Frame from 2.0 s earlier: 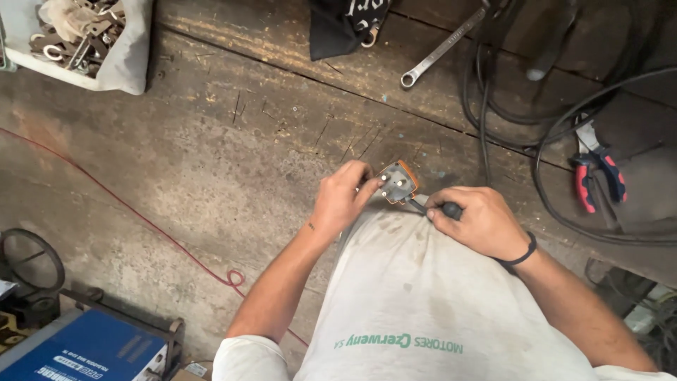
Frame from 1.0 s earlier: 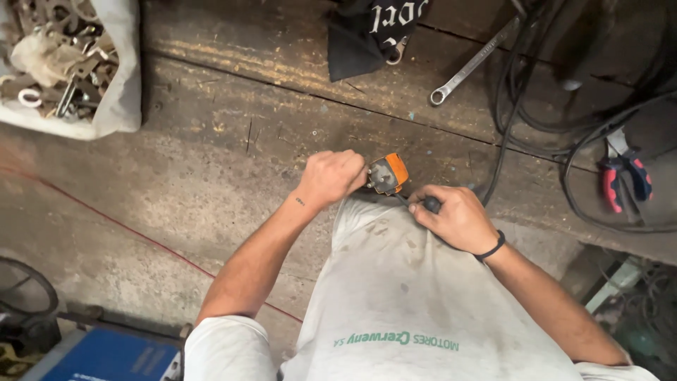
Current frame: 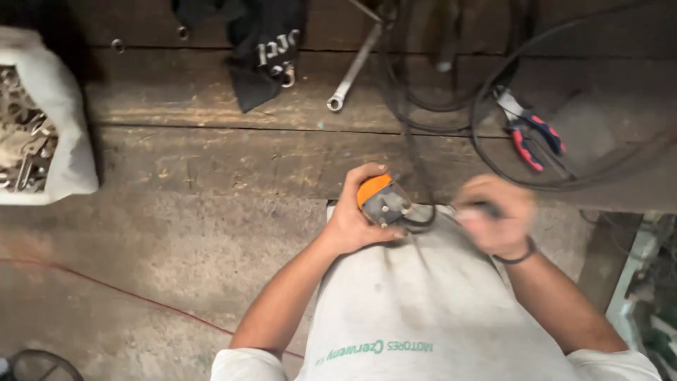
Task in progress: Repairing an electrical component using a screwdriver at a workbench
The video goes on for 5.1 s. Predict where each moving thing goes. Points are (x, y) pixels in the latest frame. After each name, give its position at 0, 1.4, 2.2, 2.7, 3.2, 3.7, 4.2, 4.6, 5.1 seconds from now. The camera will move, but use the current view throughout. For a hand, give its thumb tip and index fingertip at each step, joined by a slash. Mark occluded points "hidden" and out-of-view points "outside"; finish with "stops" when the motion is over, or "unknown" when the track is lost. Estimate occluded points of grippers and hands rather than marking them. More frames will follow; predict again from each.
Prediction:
screwdriver with red shaft and black handle: (481, 210) (500, 249) (504, 254) (508, 262) (501, 255) (496, 249) (498, 243) (502, 240) (503, 236)
orange plug cover: (372, 188) (374, 214) (382, 218) (398, 220) (387, 217) (382, 214) (382, 213) stops
gray pronged plug body with black cable: (387, 206) (389, 225) (399, 228) (414, 228) (403, 228) (399, 225) (399, 222) stops
left hand: (399, 233)/(374, 163) (418, 241)/(381, 193) (428, 245)/(393, 197) (422, 245)/(406, 197) (411, 243)/(398, 200) (411, 238)/(396, 196) (412, 240)/(396, 195) (411, 238)/(391, 192) (413, 234)/(391, 188)
right hand: (455, 211)/(458, 205) (558, 254)/(538, 240) (567, 251)/(537, 244) (537, 283)/(525, 270) (521, 303)/(527, 246) (545, 285)/(559, 233) (551, 279)/(546, 241) (560, 268)/(544, 246) (542, 278)/(559, 219)

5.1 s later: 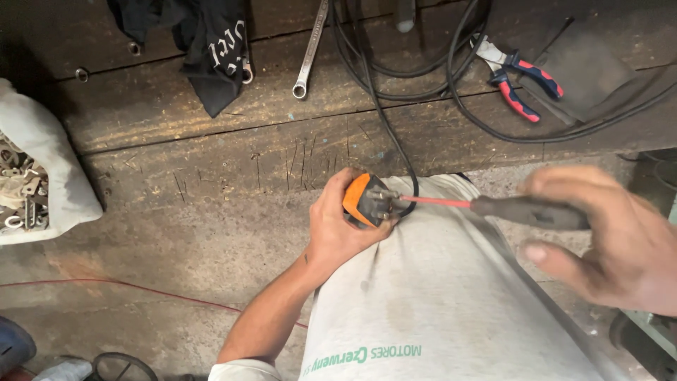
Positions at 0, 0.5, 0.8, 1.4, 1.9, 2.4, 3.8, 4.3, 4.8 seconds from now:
screwdriver with red shaft and black handle: (490, 206) (488, 198) (487, 202) (398, 121) (398, 121) (398, 121) (398, 121) (382, 110) (433, 116)
orange plug cover: (355, 196) (355, 195) (355, 195) (351, 194) (351, 195) (326, 214) (265, 206) (273, 220) (342, 220)
gray pronged plug body with black cable: (376, 202) (376, 200) (375, 200) (373, 196) (373, 195) (347, 205) (278, 205) (284, 216) (357, 214)
left hand: (391, 219)/(360, 174) (390, 218)/(359, 174) (391, 217)/(360, 175) (396, 218)/(355, 168) (398, 222)/(354, 168) (370, 232)/(325, 187) (291, 232)/(272, 180) (296, 245)/(282, 192) (370, 245)/(366, 189)
right hand: (527, 253)/(541, 184) (536, 220)/(526, 180) (541, 226)/(521, 205) (409, 192)/(407, 170) (383, 191)/(393, 185) (355, 200)/(362, 189) (293, 148)/(298, 138) (334, 122)/(337, 108) (436, 141)/(447, 115)

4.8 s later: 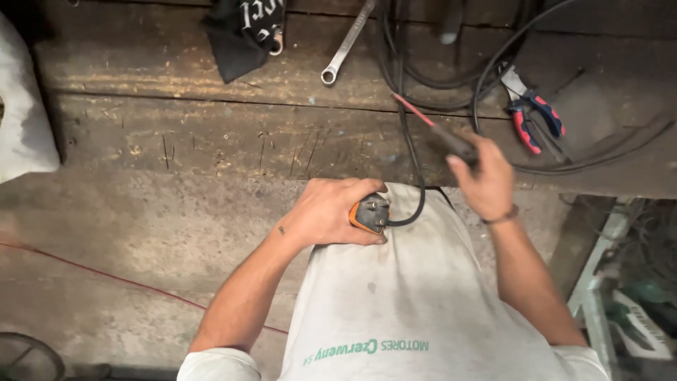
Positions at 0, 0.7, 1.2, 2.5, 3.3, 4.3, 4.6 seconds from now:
screwdriver with red shaft and black handle: (440, 131) (491, 227) (493, 231) (490, 240) (496, 233) (500, 226) (488, 223)
orange plug cover: (355, 217) (379, 227) (378, 227) (384, 228) (377, 229) stops
gray pronged plug body with black cable: (372, 213) (395, 220) stops
left hand: (381, 246)/(385, 189) (406, 245)/(397, 196) (403, 244)/(396, 196) (407, 242)/(385, 207) (402, 244)/(381, 209) stops
right hand: (449, 155)/(464, 133) (551, 223)/(540, 210) (551, 236)/(547, 214) (525, 265)/(500, 240) (534, 252)/(504, 219) (523, 245)/(508, 221) (540, 206)/(494, 206)

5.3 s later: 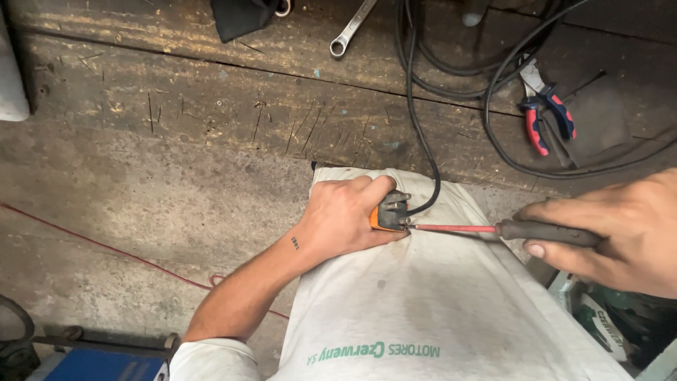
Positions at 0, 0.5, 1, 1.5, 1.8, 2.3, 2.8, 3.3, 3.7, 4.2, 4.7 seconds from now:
screwdriver with red shaft and black handle: (508, 230) (504, 231) (492, 234) (495, 233) (500, 233) (503, 232) (498, 228) (483, 224) (495, 226) (494, 219) (471, 225)
right hand: (529, 245)/(518, 217) (528, 243)/(518, 224) (506, 252)/(503, 213) (516, 242)/(513, 228) (528, 243)/(516, 223) (530, 240)/(519, 227) (519, 238)/(515, 225) (548, 222)/(495, 207) (508, 240)/(499, 204) (516, 243)/(478, 198) (525, 232)/(471, 219)

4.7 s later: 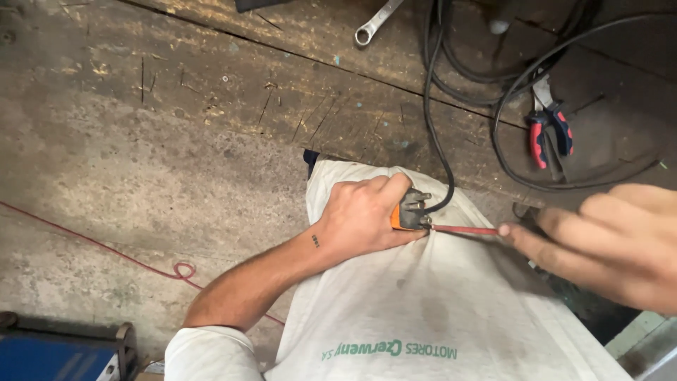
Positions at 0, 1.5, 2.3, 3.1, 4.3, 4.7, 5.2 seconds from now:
screwdriver with red shaft and black handle: (508, 232) (519, 229) (517, 213) (430, 75) (386, 91) stops
orange plug cover: (397, 218) (389, 217) (387, 215) (369, 203) (358, 204) (340, 190) (333, 176)
gray pronged plug body with black cable: (414, 210) (406, 208) (406, 206) (387, 195) (371, 195) (352, 179) (345, 166)
left hand: (423, 233)/(394, 196) (418, 232)/(391, 192) (414, 228)/(391, 190) (405, 227)/(391, 172) (391, 228)/(371, 180) (373, 216)/(352, 167) (363, 204)/(348, 153)
right hand: (563, 242)/(509, 226) (550, 227)/(542, 198) (583, 244)/(559, 167) (439, 149)/(446, 141) (390, 209)/(396, 204) (363, 197)/(377, 190) (359, 184)/(367, 174)

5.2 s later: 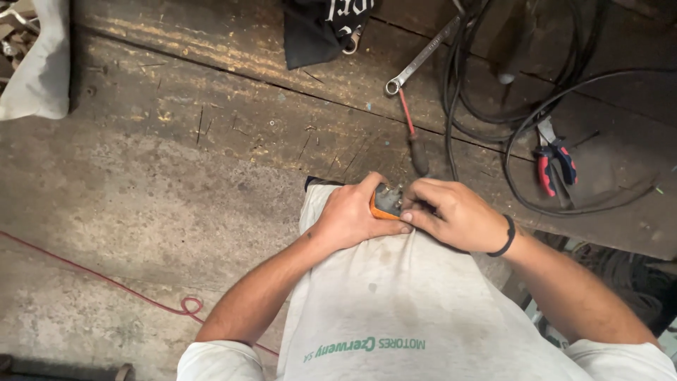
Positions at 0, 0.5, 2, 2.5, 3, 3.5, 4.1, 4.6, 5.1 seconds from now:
orange plug cover: (378, 210) (373, 213) (494, 257) (522, 277) (529, 269) (513, 273) (494, 260) (457, 254) (490, 230)
gray pronged plug body with black cable: (389, 200) (389, 206) (526, 252) (548, 267) (547, 264) (550, 272) (498, 263) (521, 241) (660, 210)
left hand: (408, 233)/(389, 189) (400, 240)/(390, 192) (508, 268)/(507, 233) (510, 257)/(519, 251) (525, 259)/(528, 251) (515, 260)/(516, 250) (515, 291)/(505, 237) (469, 281)/(464, 233) (506, 256)/(494, 210)
right hand: (403, 216)/(409, 207) (338, 142)/(345, 133) (549, 266)/(542, 254) (557, 279)/(548, 271) (559, 272)/(548, 266) (562, 282)/(553, 278) (531, 271)/(517, 258) (552, 259)/(537, 255) (646, 239)/(605, 250)

